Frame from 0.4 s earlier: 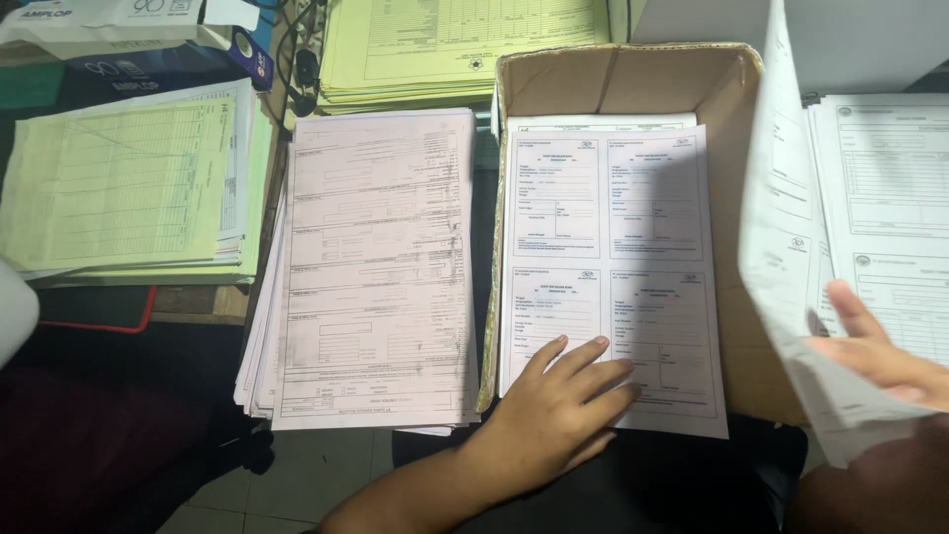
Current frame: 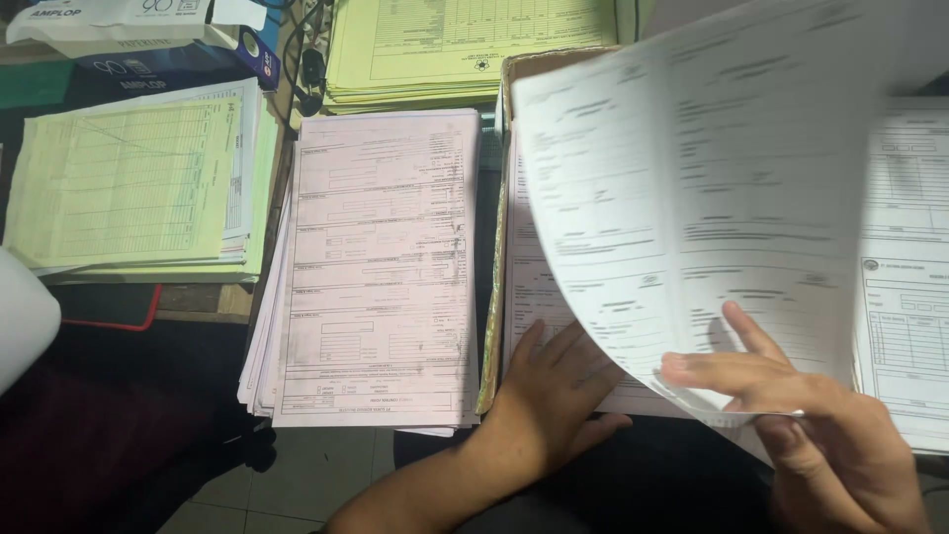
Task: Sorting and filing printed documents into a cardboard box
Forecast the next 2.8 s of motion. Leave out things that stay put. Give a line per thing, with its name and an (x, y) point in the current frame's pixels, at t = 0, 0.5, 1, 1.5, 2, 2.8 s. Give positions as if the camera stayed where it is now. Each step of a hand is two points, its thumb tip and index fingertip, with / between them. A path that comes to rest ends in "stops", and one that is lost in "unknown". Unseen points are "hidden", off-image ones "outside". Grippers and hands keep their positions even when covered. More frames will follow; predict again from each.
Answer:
pink four-panel form sheet: (537, 297) (681, 206) hidden hidden hidden hidden
white four-panel form sheet: (690, 223) (596, 256) (615, 259) stops
left hand: (621, 412)/(623, 365) (619, 404)/(608, 365) (585, 458)/(538, 469) (506, 470)/(484, 471) (491, 397)/(473, 320) (509, 376)/(506, 359)
right hand: (773, 418)/(728, 415) (633, 408)/(625, 390) (614, 432)/(600, 392) (589, 433)/(577, 382) outside/(936, 291) (842, 338)/(893, 288)

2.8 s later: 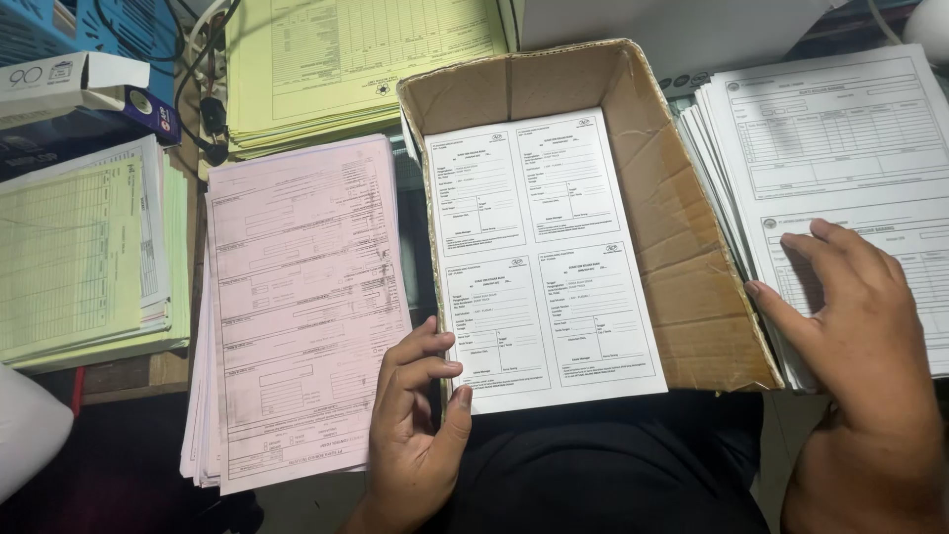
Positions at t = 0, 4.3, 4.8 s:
pink form sheet with smudged edge: (305, 314) (550, 227) (544, 285)
white two-table form sheet: (838, 208) (793, 202) (779, 212)
left hand: (464, 391)/(457, 375) (468, 81)/(463, 87) (491, 108)/(494, 100)
right hand: (762, 293)/(794, 241) (845, 316)/(829, 298) unknown

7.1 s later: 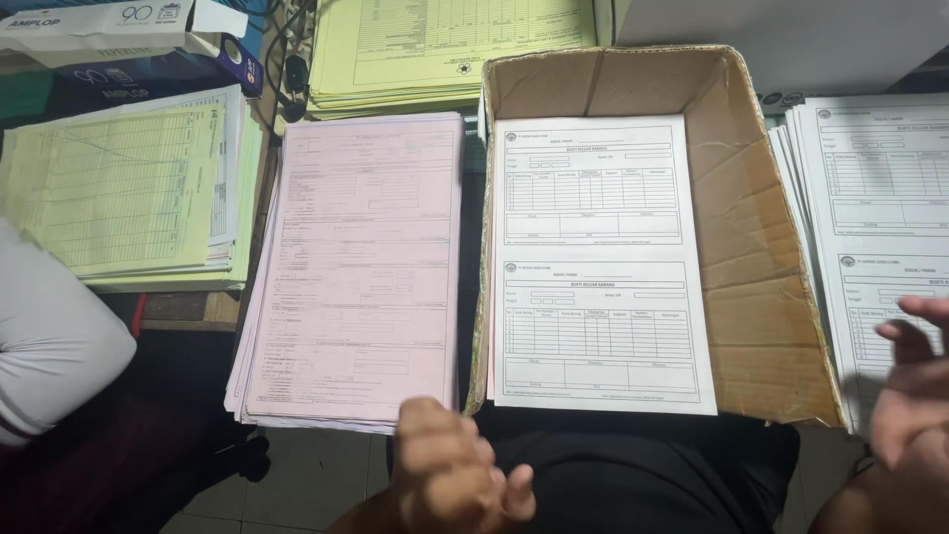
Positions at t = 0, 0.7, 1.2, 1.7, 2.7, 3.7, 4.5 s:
left hand: (529, 466)/(492, 472) (501, 394)/(532, 344) (506, 386)/(525, 336) (507, 421)/(523, 351) (402, 440)/(397, 396) (398, 438)/(394, 396) (404, 436)/(397, 386)
right hand: (923, 394)/(930, 326) (695, 496)/(676, 465) (575, 407)/(557, 359) outside/(941, 290) (843, 337)/(886, 310) (902, 338)/(912, 315) (890, 329)/(932, 327)

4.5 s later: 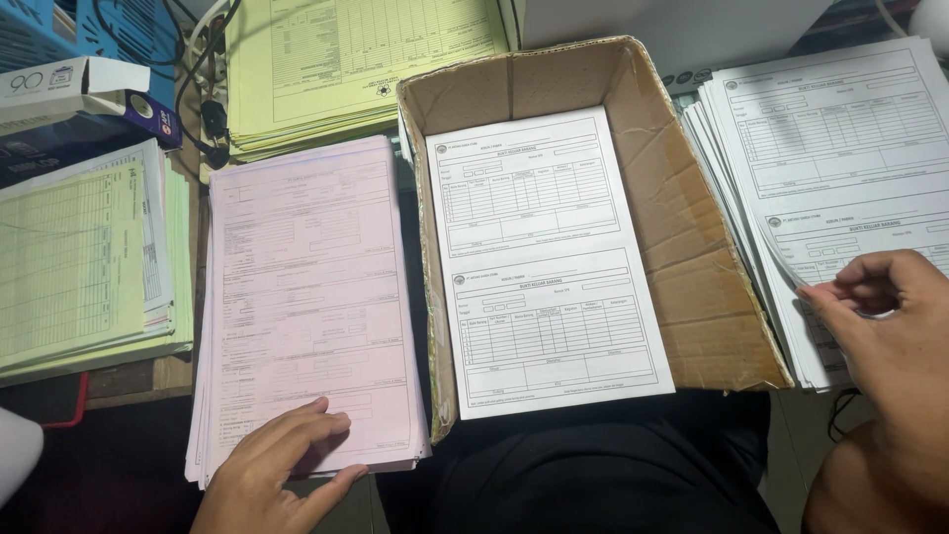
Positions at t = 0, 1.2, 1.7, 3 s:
white two-table form sheet: (838, 205) (838, 205) (838, 205) (858, 205)
left hand: (362, 475)/(348, 426) (359, 466)/(347, 418) (360, 463)/(346, 421) (344, 441)/(349, 430)
right hand: (806, 284)/(840, 276) (793, 284)/(772, 249) (797, 318)/(787, 297) outside

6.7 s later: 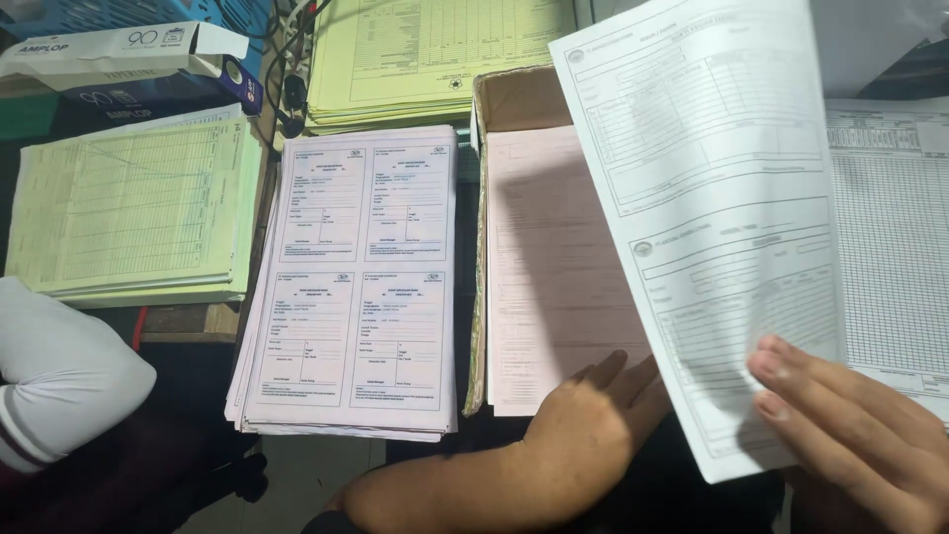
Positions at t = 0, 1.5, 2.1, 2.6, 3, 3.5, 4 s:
pink lined form sheet: (560, 274) (581, 139) hidden hidden hidden hidden hidden
white two-table form sheet: (704, 237) (587, 294) (585, 270) stops
left hand: (644, 416)/(672, 377) outside outside/(474, 511) (403, 462)/(394, 427) (355, 443)/(362, 401) (356, 444)/(364, 400) (355, 444)/(363, 410)
right hand: (788, 462)/(758, 397) (548, 439)/(529, 401) (573, 416)/(550, 365) outside/(905, 497) (839, 408)/(843, 366) (831, 410)/(826, 381) (865, 402)/(856, 386)

